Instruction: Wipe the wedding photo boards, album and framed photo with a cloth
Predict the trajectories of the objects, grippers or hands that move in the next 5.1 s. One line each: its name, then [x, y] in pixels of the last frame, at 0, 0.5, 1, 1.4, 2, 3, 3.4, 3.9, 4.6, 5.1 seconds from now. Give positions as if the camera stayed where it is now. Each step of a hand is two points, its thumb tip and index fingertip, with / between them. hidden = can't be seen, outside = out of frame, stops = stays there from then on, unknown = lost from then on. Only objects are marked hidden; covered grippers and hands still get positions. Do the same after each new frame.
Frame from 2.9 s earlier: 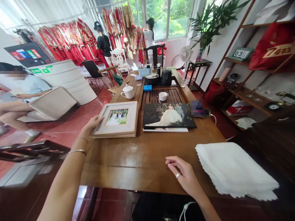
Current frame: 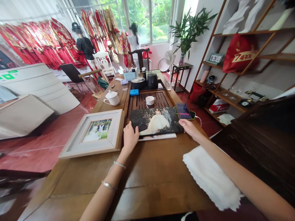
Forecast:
dark wedding photo board: [156, 121] [154, 120] [161, 122] [163, 160] [159, 175] [158, 172] stops
white folded cloth: [215, 174] [215, 174] [215, 174] [215, 174] [215, 174] [216, 172] [216, 174] [195, 168] [193, 160] [185, 149]
left hand: [137, 127]/[132, 120] [132, 126]/[129, 119] [137, 133]/[127, 124] [131, 178]/[122, 164] [128, 191]/[124, 184] [127, 181]/[117, 166] [134, 178]/[123, 161] [137, 174]/[135, 157] [136, 172]/[134, 156] unknown
right hand: [179, 121]/[177, 121] [177, 123]/[177, 121] [190, 120]/[191, 122] [201, 160]/[202, 160] [195, 169]/[196, 169] [235, 189]/[217, 170] [230, 182]/[227, 171] [209, 176]/[201, 162] [200, 172]/[194, 159] [195, 164]/[177, 147]

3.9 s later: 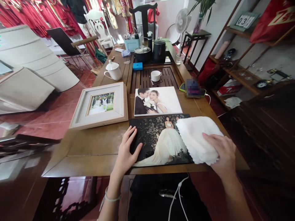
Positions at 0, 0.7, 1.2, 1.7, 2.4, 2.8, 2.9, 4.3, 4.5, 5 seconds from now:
white folded cloth: [200, 139] [200, 131] [193, 121] [200, 121] [196, 114] [194, 114] [196, 114] [151, 141] [139, 139] [143, 138]
right hand: [208, 148]/[203, 136] [200, 144]/[197, 134] [197, 138]/[182, 122] [201, 137]/[193, 121] [197, 129]/[191, 113] [198, 128]/[192, 112] [198, 129]/[193, 113] [166, 153]/[158, 145] [189, 141]/[193, 125] [196, 135]/[197, 127]

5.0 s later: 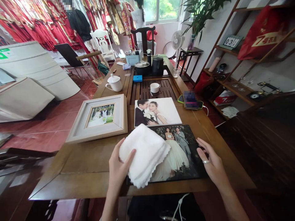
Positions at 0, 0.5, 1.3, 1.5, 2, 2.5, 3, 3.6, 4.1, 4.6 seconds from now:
white folded cloth: [144, 153] [147, 154] [147, 155] [147, 155] [147, 155] [149, 154] [142, 155] [143, 142] [142, 157] [143, 157]
left hand: [133, 149]/[125, 140] [136, 150]/[128, 142] [135, 150]/[128, 142] [135, 150]/[130, 140] [148, 145]/[144, 131] [144, 137]/[152, 131] [153, 176]/[149, 146] [148, 156]/[156, 135] [144, 174]/[156, 153] [144, 176]/[156, 153]
right hand: [198, 149]/[197, 139] [204, 149]/[201, 139] [197, 147]/[194, 138] [192, 148]/[190, 135] [191, 147]/[186, 136] stops

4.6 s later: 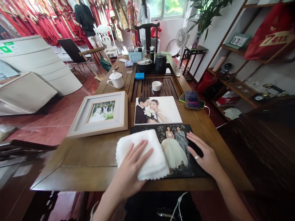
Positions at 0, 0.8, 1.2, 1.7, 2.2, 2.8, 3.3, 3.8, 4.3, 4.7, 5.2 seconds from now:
white folded cloth: [142, 155] [162, 159] [170, 143] [177, 138] [177, 170] [158, 139] [175, 146] [158, 150] [144, 135] [144, 166] [145, 138]
left hand: [142, 173]/[155, 151] [156, 180]/[178, 162] [175, 158]/[182, 139] [187, 151]/[195, 138] [175, 192]/[198, 180] [149, 151]/[173, 141] [173, 161]/[192, 152] [150, 170]/[174, 152] [138, 152]/[157, 137] [132, 196]/[160, 171] [138, 152]/[155, 136]
right hand: [189, 147]/[186, 137] [189, 147]/[185, 136] [193, 150]/[186, 136] [197, 150]/[190, 138] [195, 145]/[188, 137] [192, 145]/[188, 136] [195, 147]/[189, 136] [192, 145]/[188, 136] stops

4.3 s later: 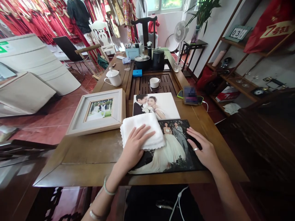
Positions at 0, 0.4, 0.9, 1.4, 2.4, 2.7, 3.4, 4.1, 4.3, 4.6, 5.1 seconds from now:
white folded cloth: [142, 132] [142, 161] [143, 134] [141, 133] [163, 132] [171, 137] [178, 147] [174, 133] [172, 145] [163, 171] [144, 141]
left hand: [136, 148]/[155, 133] [131, 190]/[158, 165] [136, 148]/[153, 132] [134, 148]/[151, 131] [165, 145]/[171, 128] [171, 151]/[179, 135] [176, 164]/[187, 145] [173, 143]/[184, 131] [167, 161]/[184, 144] [147, 195]/[177, 172] [133, 157]/[155, 138]

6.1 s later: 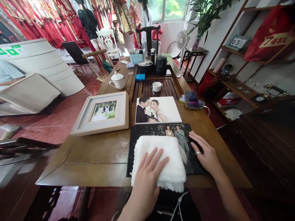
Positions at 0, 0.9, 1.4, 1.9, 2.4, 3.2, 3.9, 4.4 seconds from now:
white folded cloth: [159, 161] [146, 136] [142, 166] [152, 143] [162, 150] [176, 136] [174, 153] [142, 148]
left hand: [149, 186]/[169, 159] [138, 151]/[154, 134] [130, 195]/[153, 164] [146, 160]/[161, 139] [157, 170]/[173, 148] [181, 149]/[183, 130] [169, 174]/[185, 154] [137, 168]/[151, 146]
right hand: [192, 143]/[188, 135] [192, 144]/[188, 135] [192, 143]/[188, 135] [192, 143]/[187, 135] [192, 143]/[187, 135] [196, 149]/[188, 135] [192, 145]/[187, 134] [190, 145]/[184, 137]

